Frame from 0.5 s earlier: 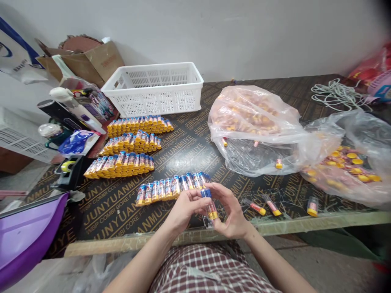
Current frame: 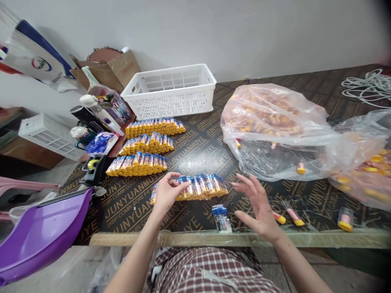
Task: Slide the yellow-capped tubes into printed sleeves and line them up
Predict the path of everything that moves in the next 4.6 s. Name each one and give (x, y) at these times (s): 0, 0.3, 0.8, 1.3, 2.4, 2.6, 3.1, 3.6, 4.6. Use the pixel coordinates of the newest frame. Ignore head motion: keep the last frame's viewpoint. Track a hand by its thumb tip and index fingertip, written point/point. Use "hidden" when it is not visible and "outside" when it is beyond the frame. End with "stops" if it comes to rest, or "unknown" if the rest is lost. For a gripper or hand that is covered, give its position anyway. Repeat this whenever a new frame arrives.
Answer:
yellow-capped tube: (279, 217) (279, 217) (268, 208) (261, 201) (222, 198) (221, 198) (226, 212) (227, 212) hidden
blue printed sleeve: hidden hidden hidden (219, 212) (207, 186) (207, 184) (223, 204) (224, 204) hidden
left hand: (193, 184)/(185, 179) (192, 184)/(185, 182) (217, 212)/(215, 213) (217, 213)/(218, 217) (204, 179)/(205, 184) (210, 183)/(207, 180) (228, 203)/(229, 202) (228, 202)/(228, 203) (206, 199)/(204, 200)
right hand: (237, 209)/(250, 177) (255, 201)/(270, 176) (268, 214)/(267, 204) (254, 200)/(253, 193) (233, 212)/(229, 201) (233, 209)/(225, 201) (233, 223)/(224, 190) (232, 224)/(229, 189) (285, 191)/(287, 177)

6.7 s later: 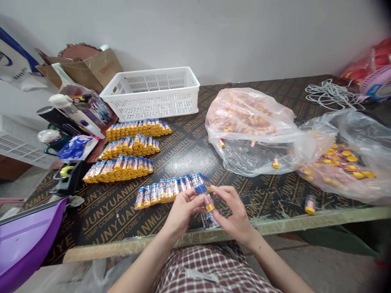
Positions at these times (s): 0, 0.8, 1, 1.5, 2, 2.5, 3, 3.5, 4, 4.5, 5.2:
yellow-capped tube: (208, 201) (212, 212) (212, 212) (212, 211) (151, 191) hidden hidden hidden hidden hidden hidden
yellow-capped tube: (310, 204) (310, 204) (310, 204) (310, 204) (310, 204) (276, 193) (256, 187) (239, 194) (231, 187) (212, 189) (204, 203)
blue printed sleeve: (203, 195) (209, 204) (210, 205) (209, 204) (152, 187) hidden hidden hidden hidden hidden hidden
blue printed sleeve: hidden hidden hidden hidden hidden hidden hidden (207, 210) (201, 194) (191, 180) (200, 195)
left hand: (206, 196)/(207, 193) (213, 206)/(212, 207) (213, 206)/(212, 207) (213, 207)/(212, 205) (162, 187)/(154, 183) (202, 211)/(200, 208) (206, 207)/(204, 208) (203, 209)/(204, 212) (203, 198)/(196, 192) (183, 176)/(182, 180) (203, 191)/(203, 188)
right hand: (217, 208)/(212, 189) (219, 223)/(213, 189) (220, 224)/(214, 190) (217, 223)/(214, 188) (239, 194)/(246, 170) (296, 192)/(312, 189) (254, 189)/(253, 179) (233, 193)/(234, 195) (236, 194)/(233, 186) (220, 201)/(215, 191) (213, 208)/(211, 184)

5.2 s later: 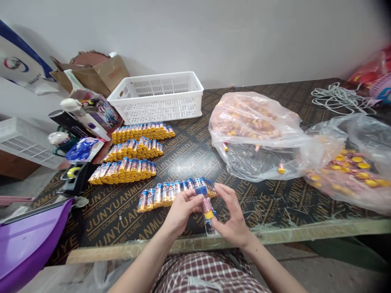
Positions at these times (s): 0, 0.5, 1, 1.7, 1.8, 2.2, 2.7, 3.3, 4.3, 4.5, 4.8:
yellow-capped tube: (207, 208) (210, 215) (208, 214) (152, 197) hidden hidden hidden hidden hidden hidden hidden
yellow-capped tube: (281, 168) (281, 168) (281, 168) (281, 168) (278, 169) (267, 175) (253, 182) (227, 188) (208, 206) (212, 215) (212, 217)
blue printed sleeve: (203, 199) (208, 207) (207, 207) (150, 193) hidden hidden hidden hidden hidden hidden hidden
blue printed sleeve: hidden hidden hidden hidden hidden hidden (209, 214) (195, 187) (201, 196) (209, 206) (210, 208)
left hand: (206, 196)/(207, 193) (212, 205)/(212, 205) (212, 204)/(212, 204) (158, 188)/(151, 187) (176, 198)/(172, 197) (208, 217)/(207, 215) (205, 216)/(206, 218) (197, 189)/(194, 190) (205, 196)/(205, 193) (214, 206)/(215, 203) (216, 209)/(216, 205)
right hand: (216, 213)/(214, 189) (217, 225)/(215, 191) (214, 224)/(215, 190) (246, 174)/(250, 165) (264, 166)/(267, 160) (270, 172)/(269, 164) (248, 184)/(254, 169) (233, 198)/(230, 188) (217, 212)/(215, 191) (218, 221)/(213, 189) (218, 225)/(212, 191)

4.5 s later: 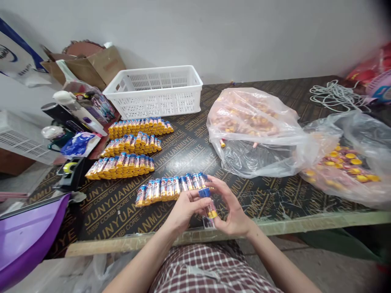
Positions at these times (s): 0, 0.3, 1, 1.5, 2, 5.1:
yellow-capped tube: (210, 208) (210, 209) (193, 209) (138, 192) hidden hidden
blue printed sleeve: (207, 199) (208, 201) (195, 200) (145, 188) hidden hidden
left hand: (212, 200)/(213, 197) (214, 202)/(214, 198) (201, 202)/(202, 197) (150, 185)/(144, 182) (133, 195)/(135, 186) unknown
right hand: (216, 214)/(212, 183) (216, 218)/(211, 185) (203, 215)/(197, 182) (207, 183)/(211, 163) (205, 197)/(210, 170) unknown

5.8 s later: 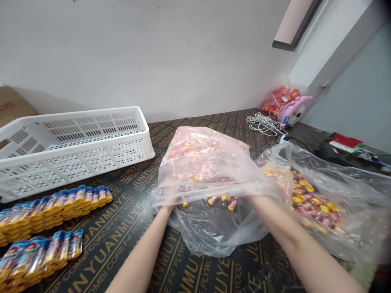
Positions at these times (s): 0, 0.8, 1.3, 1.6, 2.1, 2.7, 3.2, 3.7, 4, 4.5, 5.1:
pinkish plastic bag of tubes: hidden (217, 188) (213, 191) (214, 190) (206, 186) (209, 184) (209, 184) (212, 181) (212, 182) (218, 183) (218, 183)

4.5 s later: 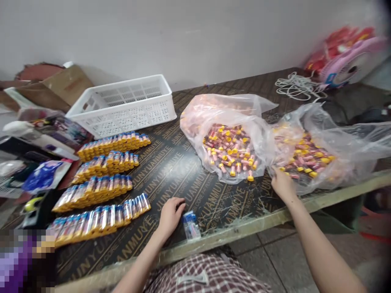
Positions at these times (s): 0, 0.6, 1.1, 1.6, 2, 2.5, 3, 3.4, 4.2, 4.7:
yellow-capped tube: hidden (222, 170) (207, 190) (184, 204) (179, 208) (178, 217) (182, 221) (183, 220) (183, 197) (183, 197)
yellow-capped tube: hidden hidden hidden hidden hidden hidden hidden hidden (211, 157) (215, 172)
blue printed sleeve: hidden (190, 219) (178, 213) (167, 200) (167, 203) (175, 210) (180, 215) (180, 214) (183, 194) (183, 194)
left hand: (185, 203)/(188, 201) (185, 221)/(187, 222) (176, 213)/(171, 211) (163, 200)/(163, 202) (159, 199)/(163, 204) (174, 208)/(178, 209) (180, 213)/(185, 216) (181, 213)/(186, 215) (189, 214)/(183, 214) (182, 219)/(181, 221)
right hand: (274, 176)/(270, 167) (222, 172)/(221, 164) (203, 192)/(207, 185) (189, 210)/(188, 202) (186, 216)/(181, 209) (187, 220)/(179, 200) (189, 229)/(180, 199) (190, 229)/(181, 199) (208, 161)/(212, 153) (211, 178)/(209, 168)

